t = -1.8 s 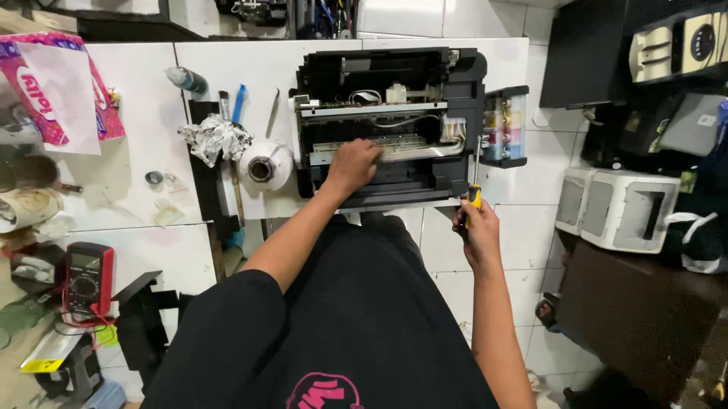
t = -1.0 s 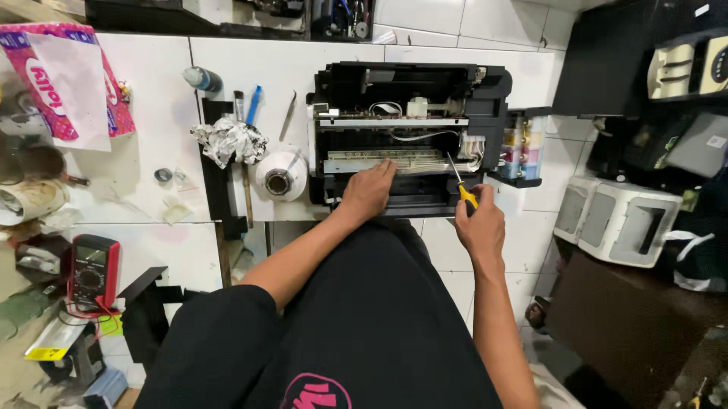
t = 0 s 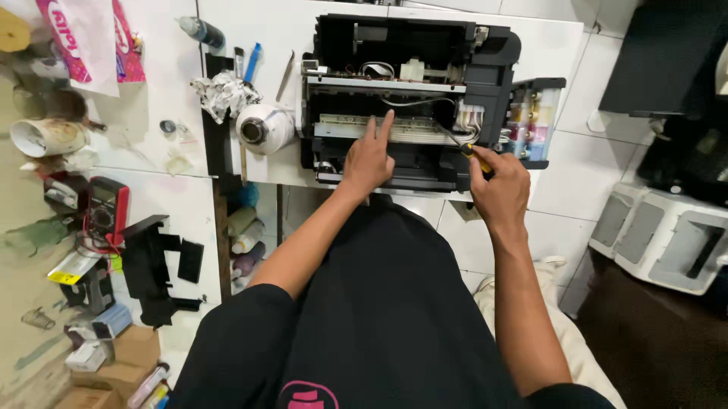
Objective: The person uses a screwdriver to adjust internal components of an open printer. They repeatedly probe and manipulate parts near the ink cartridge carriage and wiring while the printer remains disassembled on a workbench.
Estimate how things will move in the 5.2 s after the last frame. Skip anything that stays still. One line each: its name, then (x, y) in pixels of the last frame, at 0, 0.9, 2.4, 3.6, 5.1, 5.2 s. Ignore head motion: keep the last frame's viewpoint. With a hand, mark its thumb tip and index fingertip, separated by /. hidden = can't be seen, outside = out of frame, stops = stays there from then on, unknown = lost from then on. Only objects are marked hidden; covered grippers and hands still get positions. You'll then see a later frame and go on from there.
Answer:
yellow and black screwdriver: (468, 150) (456, 158) (576, 199) (549, 212) (390, 193) (392, 192)
left hand: (384, 158)/(391, 112) (380, 156)/(387, 128) (485, 205)/(486, 209) (495, 180)/(495, 191) (341, 181)/(341, 171) (339, 178)/(340, 168)
right hand: (472, 159)/(473, 150) (457, 175)/(460, 158) (549, 219)/(550, 201) (528, 222)/(527, 213) (395, 209)/(394, 188) (398, 207)/(398, 185)

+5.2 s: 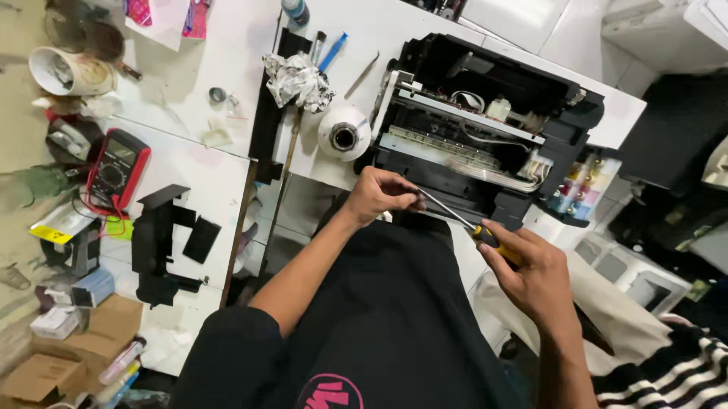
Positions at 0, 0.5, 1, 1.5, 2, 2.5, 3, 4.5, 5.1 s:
yellow and black screwdriver: (479, 231) (481, 234) (496, 240) (507, 244) (480, 243) (481, 228) (471, 215) (498, 216) (493, 206)
left hand: (417, 200)/(419, 189) (417, 195)/(418, 186) (428, 201)/(429, 192) (437, 213)/(436, 214) (432, 189)/(434, 186) (444, 164)/(444, 166) (431, 151)/(432, 154) (444, 169)/(446, 156) (444, 153)/(448, 135)
right hand: (483, 247)/(486, 225) (485, 253)/(489, 231) (498, 260)/(502, 235) (513, 263)/(510, 236) (483, 257)/(483, 236) (478, 241)/(482, 222) (473, 239)/(481, 211) (511, 239)/(514, 211) (503, 227)/(507, 201)

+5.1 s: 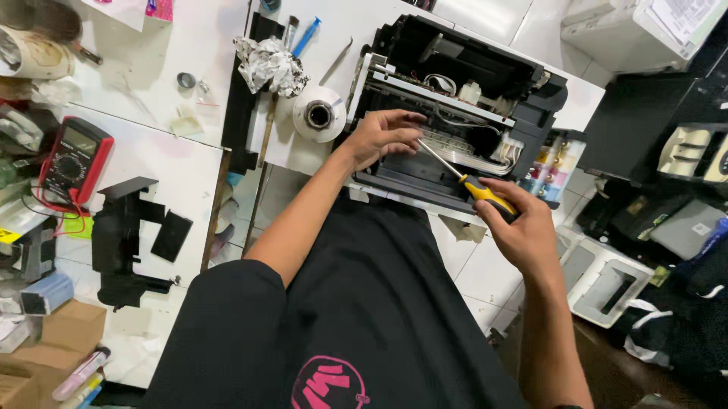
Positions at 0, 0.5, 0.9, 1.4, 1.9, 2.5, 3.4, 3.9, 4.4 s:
yellow and black screwdriver: (468, 183) (447, 160) (411, 135) (407, 129) (413, 130) (417, 132) (419, 135) stops
left hand: (418, 134)/(422, 118) (401, 173)/(405, 154) (403, 178)/(396, 144) stops
right hand: (478, 203)/(480, 177) (456, 179)/(461, 158) (415, 144)/(416, 128) (411, 139)/(411, 122) (416, 138)/(419, 122) (423, 138)/(424, 122) (426, 143)/(428, 126) stops

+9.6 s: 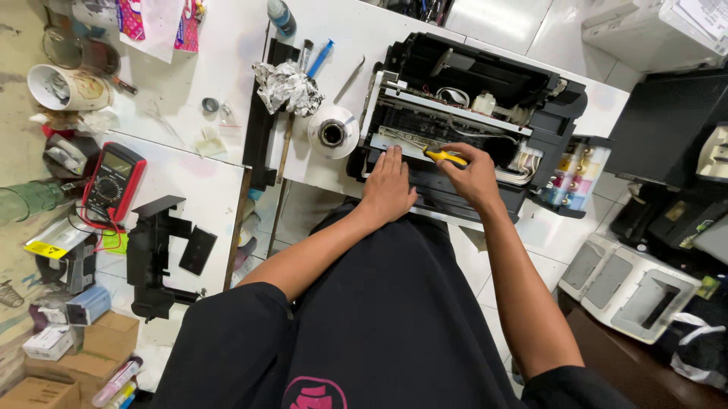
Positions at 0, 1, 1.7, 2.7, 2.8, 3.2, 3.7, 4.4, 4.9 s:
yellow and black screwdriver: (432, 153) (436, 151) (460, 159) (468, 160) (469, 160) (463, 158) (469, 160) (506, 171) (501, 183)
left hand: (415, 189)/(403, 163) (413, 188)/(405, 162) (396, 127)/(396, 129) (380, 117)/(382, 124) (380, 119)/(381, 126) (384, 117)/(384, 124) (388, 117)/(385, 124) (464, 126)/(461, 116) (444, 106)/(445, 99)
right hand: (440, 160)/(442, 145) (446, 154)/(444, 149) (468, 172)/(469, 159) (473, 175)/(474, 161) (473, 174)/(474, 160) (467, 173)/(468, 160) (473, 178)/(474, 163) (509, 185)/(516, 168) (504, 205)/(518, 186)

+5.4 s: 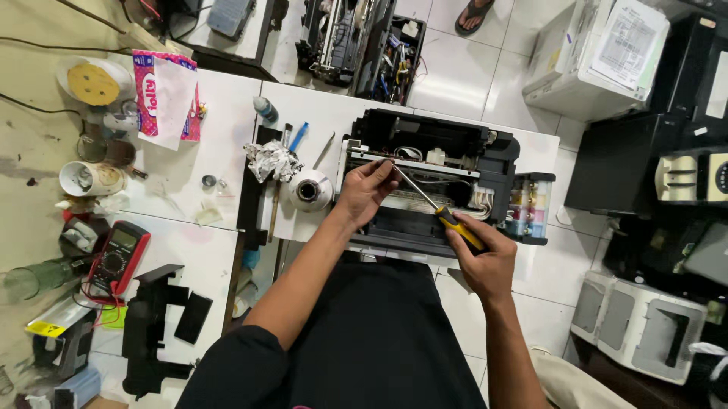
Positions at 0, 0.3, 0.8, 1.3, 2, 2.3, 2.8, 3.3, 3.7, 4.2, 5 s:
yellow and black screwdriver: (444, 214) (439, 232) (434, 226) (429, 218) (401, 198) (401, 194) (405, 191) stops
left hand: (389, 164)/(391, 162) (390, 183)/(391, 182) (392, 170)/(392, 166) (392, 177)/(395, 171) (387, 252)/(384, 206) (385, 255)/(384, 208) (383, 259)/(385, 211) (384, 257)/(384, 212) (382, 250)/(383, 212) stops
right hand: (445, 232)/(454, 215) (447, 251)/(452, 232) (451, 238)/(442, 225) (447, 234)/(440, 218) (402, 203)/(404, 193) (402, 196)/(405, 188) (407, 193)/(409, 184) stops

